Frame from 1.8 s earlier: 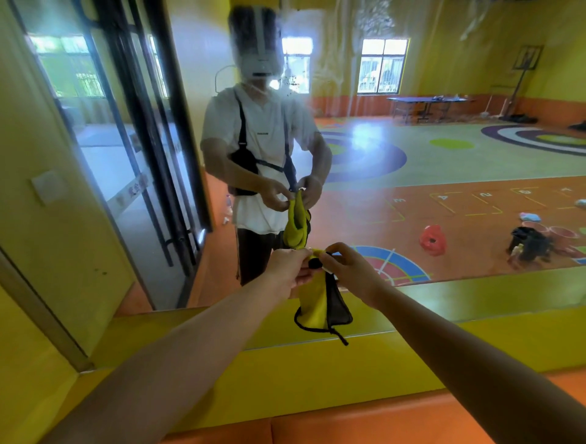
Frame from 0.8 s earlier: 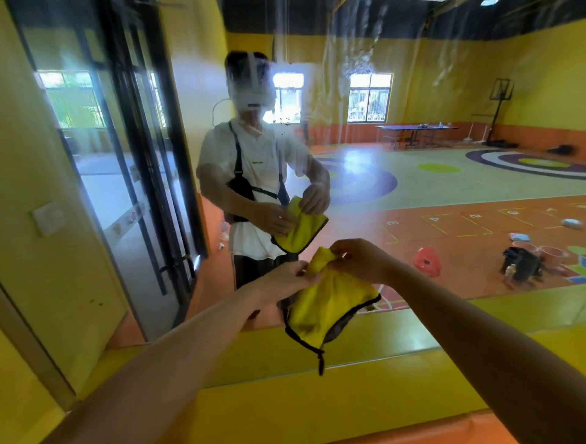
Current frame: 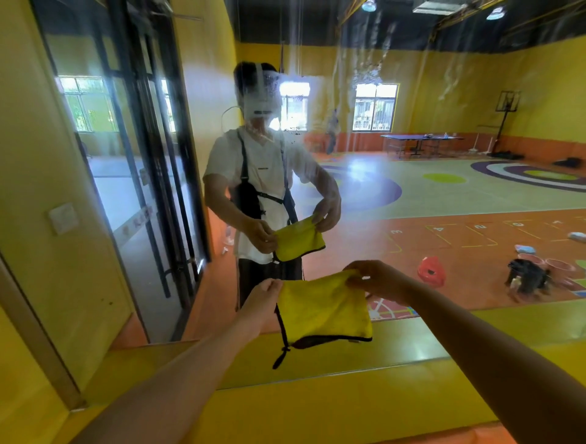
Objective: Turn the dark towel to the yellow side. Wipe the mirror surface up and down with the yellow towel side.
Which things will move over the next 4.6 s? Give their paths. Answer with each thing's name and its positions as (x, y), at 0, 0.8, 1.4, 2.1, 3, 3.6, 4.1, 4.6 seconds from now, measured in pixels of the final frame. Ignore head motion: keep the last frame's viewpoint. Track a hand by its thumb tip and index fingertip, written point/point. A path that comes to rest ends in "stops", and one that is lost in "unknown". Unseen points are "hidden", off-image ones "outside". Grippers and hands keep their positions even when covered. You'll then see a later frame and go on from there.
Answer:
yellow towel with dark backing: (323, 310) (338, 73) outside (310, 36) (299, 317) (301, 366) (328, 344) (342, 208)
left hand: (282, 278)/(286, 286) (287, 44)/(301, 39) outside (302, 36)/outside (297, 324)/(293, 306) (290, 377)/(296, 361) (330, 349)/(320, 328) (339, 209)/(333, 183)
right hand: (350, 282)/(343, 276) (369, 45)/(366, 47) outside (314, 46)/(320, 8) (299, 326)/(301, 308) (313, 373)/(302, 359) (332, 348)/(331, 329) (347, 211)/(350, 189)

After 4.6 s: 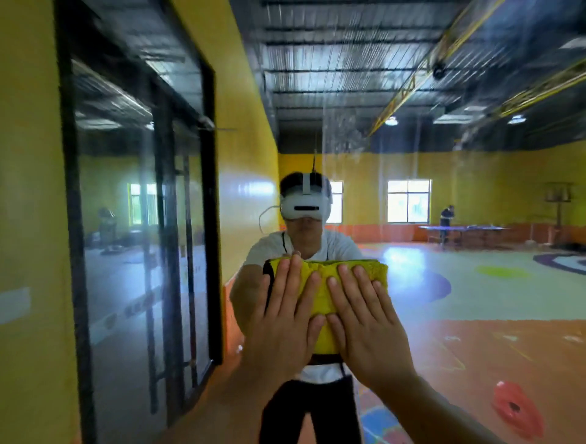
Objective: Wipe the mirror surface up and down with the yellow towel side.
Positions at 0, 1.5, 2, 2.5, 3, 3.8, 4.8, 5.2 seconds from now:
yellow towel with dark backing: (324, 306) (405, 71) (401, 171) (390, 322) outside outside (447, 269) (464, 136)
left hand: (320, 308)/(308, 266) (397, 75)/(389, 37) (391, 172)/(384, 133) (385, 340)/(378, 298) outside outside (442, 270)/(426, 226) (459, 130)/(447, 87)
right hand: (333, 311)/(337, 275) (419, 74)/(422, 36) (409, 175)/(414, 135) (397, 342)/(401, 304) outside outside (458, 274)/(459, 236) (478, 133)/(480, 98)

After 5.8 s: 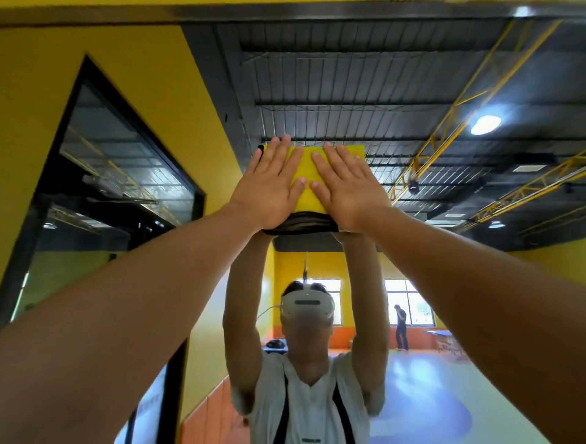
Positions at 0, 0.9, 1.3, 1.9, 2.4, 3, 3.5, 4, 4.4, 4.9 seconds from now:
yellow towel with dark backing: (309, 185) (360, 204) (376, 266) outside outside outside outside outside outside (462, 409)
left hand: (301, 178)/(295, 146) (357, 199)/(347, 168) (368, 269)/(359, 230) outside outside unknown
right hand: (317, 182)/(319, 151) (370, 198)/(370, 170) (387, 269)/(386, 234) outside outside unknown

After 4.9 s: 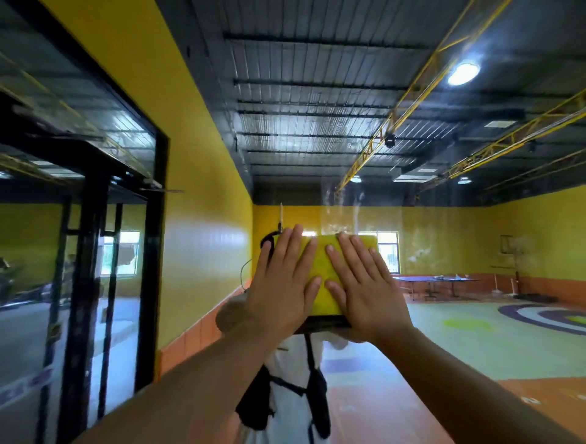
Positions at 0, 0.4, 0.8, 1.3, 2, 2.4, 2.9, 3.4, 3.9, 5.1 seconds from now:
yellow towel with dark backing: (323, 281) (335, 158) (386, 161) (394, 229) outside outside outside outside outside (457, 159)
left hand: (316, 268)/(308, 231) (327, 151)/(322, 121) (378, 156)/(373, 126) (383, 237)/(381, 203) outside outside outside outside outside/(452, 414) (459, 152)/(442, 126)
right hand: (333, 272)/(336, 239) (344, 158)/(347, 129) (399, 162)/(395, 132) (406, 239)/(404, 205) outside outside outside outside outside/(477, 421) (473, 152)/(464, 128)

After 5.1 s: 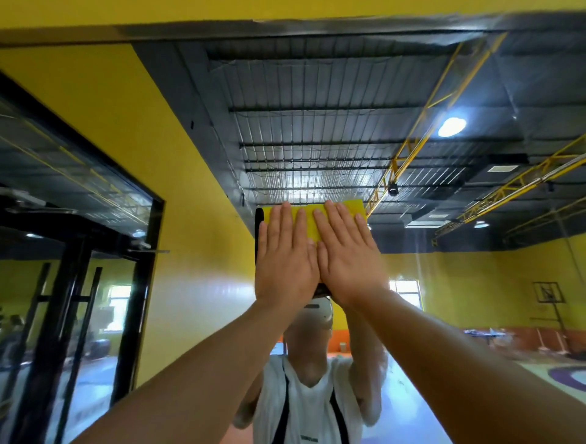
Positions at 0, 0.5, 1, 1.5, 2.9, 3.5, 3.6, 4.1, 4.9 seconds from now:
yellow towel with dark backing: (312, 245) (392, 245) (399, 323) outside outside outside outside outside (483, 247)
left hand: (309, 239)/(297, 209) (388, 243)/(376, 209) (390, 322)/(380, 285) outside outside outside outside outside/(486, 422) (487, 237)/(470, 205)
right hand: (321, 239)/(322, 210) (401, 241)/(401, 211) (408, 324)/(407, 285) outside outside outside outside outside/(519, 424) (504, 239)/(497, 209)

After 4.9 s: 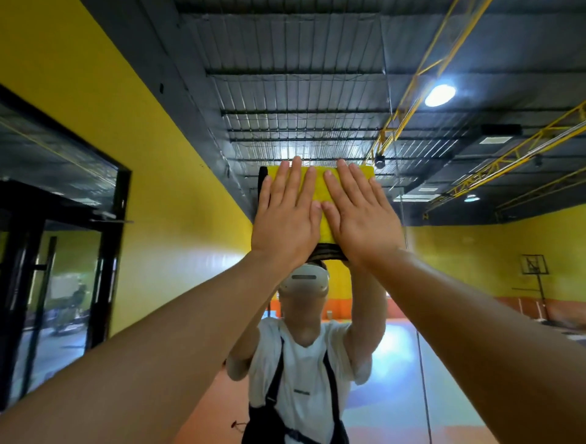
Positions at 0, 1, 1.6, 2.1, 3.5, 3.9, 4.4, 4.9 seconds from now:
yellow towel with dark backing: (319, 211) (366, 386) outside outside outside (466, 313) (456, 199) (502, 214)
left hand: (318, 200)/(310, 167) (354, 397)/(353, 349) outside outside outside (461, 304)/(444, 265) (460, 188)/(442, 156) (502, 211)/(491, 177)
right hand: (334, 203)/(339, 172) (375, 392)/(382, 349) outside outside outside (483, 313)/(475, 274) (476, 196)/(465, 166) (518, 210)/(510, 182)

